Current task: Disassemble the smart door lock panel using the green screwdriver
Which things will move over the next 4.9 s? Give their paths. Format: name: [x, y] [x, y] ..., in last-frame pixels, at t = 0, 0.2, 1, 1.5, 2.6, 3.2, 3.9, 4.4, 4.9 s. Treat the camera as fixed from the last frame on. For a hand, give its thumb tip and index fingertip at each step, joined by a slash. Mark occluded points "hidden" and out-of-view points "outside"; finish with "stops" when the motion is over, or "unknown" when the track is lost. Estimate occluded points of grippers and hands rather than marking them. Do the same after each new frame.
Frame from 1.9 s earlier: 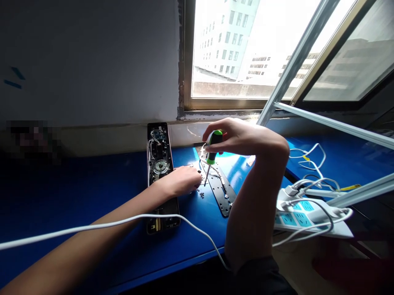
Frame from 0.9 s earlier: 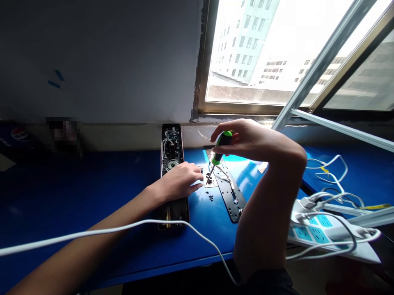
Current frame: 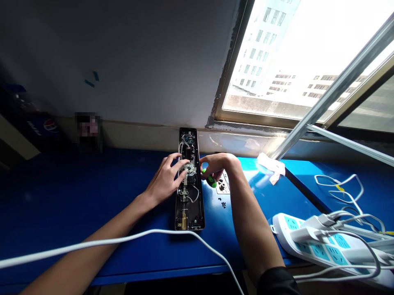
green and black screwdriver: [209, 179] [207, 184] [203, 186] hidden [204, 196] stops
long black door lock panel: [189, 178] [190, 177] [186, 179] [185, 184] [184, 191] stops
left hand: [186, 170]/[189, 162] [184, 168]/[188, 159] [183, 166]/[182, 150] [181, 163]/[179, 148] [176, 167]/[180, 149] [175, 164]/[180, 149] [174, 158]/[175, 147] stops
right hand: [204, 182]/[199, 174] [202, 186]/[198, 179] [205, 181]/[198, 173] [193, 181]/[196, 181] [196, 186]/[198, 186] [201, 179]/[205, 176] [193, 142]/[178, 142] [190, 144]/[180, 139] [183, 152]/[175, 149]

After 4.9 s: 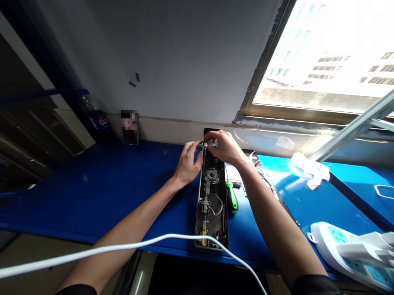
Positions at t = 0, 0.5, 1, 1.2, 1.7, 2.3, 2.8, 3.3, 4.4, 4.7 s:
thin white connector wire: [202, 170] [202, 170] [201, 168] [201, 168] [200, 169] [198, 170] [198, 192] stops
left hand: [202, 152]/[204, 141] [202, 152]/[204, 143] [203, 152]/[204, 145] [203, 152]/[204, 145] [206, 153]/[204, 151] [200, 148]/[198, 155] [198, 150]/[193, 157] [199, 147]/[198, 147] [214, 161]/[215, 150] [213, 161]/[215, 151]
right hand: [211, 146]/[204, 143] [207, 146]/[203, 144] [206, 145]/[203, 145] [207, 144]/[204, 145] [205, 143]/[202, 143] [210, 149]/[203, 143] [208, 149]/[203, 147] [205, 147]/[202, 149] [222, 158]/[221, 153] [223, 159]/[219, 155]

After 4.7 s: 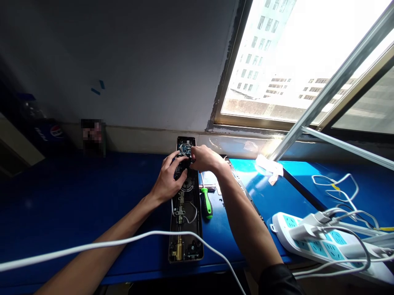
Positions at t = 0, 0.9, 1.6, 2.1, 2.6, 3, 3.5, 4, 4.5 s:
green and black screwdriver: [206, 197] [206, 197] [206, 197] [206, 197] [206, 197] [206, 197] [206, 197] [206, 197] [212, 182]
left hand: [186, 170]/[188, 159] [184, 169]/[185, 156] [184, 171]/[186, 157] [182, 167]/[182, 153] [178, 166]/[178, 154] [179, 166]/[179, 154] [180, 167]/[180, 154] [187, 171]/[189, 162] [187, 169]/[192, 161]
right hand: [196, 167]/[192, 163] [194, 158]/[188, 158] [200, 155]/[199, 157] [184, 149]/[185, 151] [183, 158]/[184, 156] [184, 155]/[186, 158] [194, 144]/[195, 145] [198, 180]/[201, 180] [200, 163]/[207, 168]

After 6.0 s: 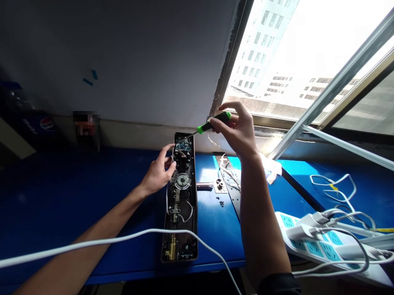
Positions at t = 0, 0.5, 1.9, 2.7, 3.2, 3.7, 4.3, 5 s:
green and black screwdriver: [208, 126] [211, 128] [204, 141] [198, 147] [202, 154] [202, 158] [203, 161] [203, 158]
long black door lock panel: [182, 192] [178, 194] [181, 215] stops
left hand: [177, 163]/[175, 146] [173, 164]/[174, 151] [174, 171]/[180, 154] [177, 177]/[190, 178] [178, 177]/[188, 156] [180, 177]/[184, 150] [179, 177]/[184, 154] [181, 177]/[184, 155]
right hand: [210, 121]/[218, 112] [206, 118]/[214, 99] [198, 134]/[200, 124] [190, 141]/[195, 131] [182, 142]/[200, 151] [194, 150]/[185, 143] [201, 158]/[188, 150] [200, 154]/[195, 154]

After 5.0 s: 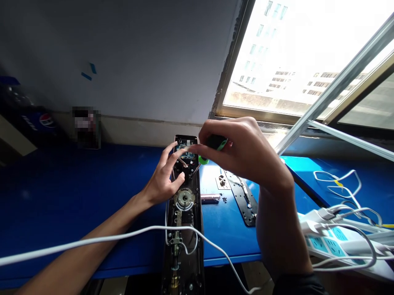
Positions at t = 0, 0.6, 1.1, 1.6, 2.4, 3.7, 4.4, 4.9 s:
green and black screwdriver: [208, 152] [207, 152] [208, 153] [207, 152] [218, 144] [246, 159] [185, 144] [186, 146]
left hand: [183, 173]/[187, 150] [183, 173]/[187, 150] [183, 173]/[187, 151] [183, 174]/[187, 151] [193, 177]/[194, 175] [214, 176]/[219, 177] [172, 178]/[182, 173] [172, 177]/[183, 173]
right hand: [205, 149]/[200, 149] [203, 152]/[191, 139] [200, 149]/[194, 143] [204, 152]/[192, 139] [214, 140]/[212, 131] [242, 157]/[236, 148] [184, 144]/[174, 127] [184, 144]/[174, 126]

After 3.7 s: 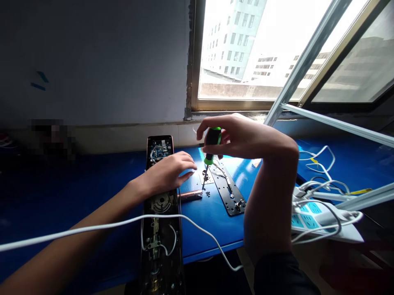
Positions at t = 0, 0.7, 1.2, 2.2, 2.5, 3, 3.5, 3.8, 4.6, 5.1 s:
green and black screwdriver: [210, 153] [138, 148] [138, 150] [136, 158] [132, 160] [139, 155] stops
left hand: [191, 174]/[196, 174] [145, 182]/[155, 176] [145, 182]/[155, 176] [150, 182]/[152, 160] [151, 182]/[151, 156] [150, 182]/[154, 160] [149, 182]/[154, 160] [150, 182]/[154, 160] [149, 182]/[155, 161] [149, 182]/[153, 164]
right hand: [206, 152]/[200, 144] [137, 148]/[123, 132] [136, 148]/[122, 130] [114, 163]/[118, 144] [133, 158]/[104, 149] [137, 156]/[117, 145] [136, 157]/[120, 144] [137, 158]/[120, 147] [141, 156]/[120, 143] [139, 155]/[122, 146]

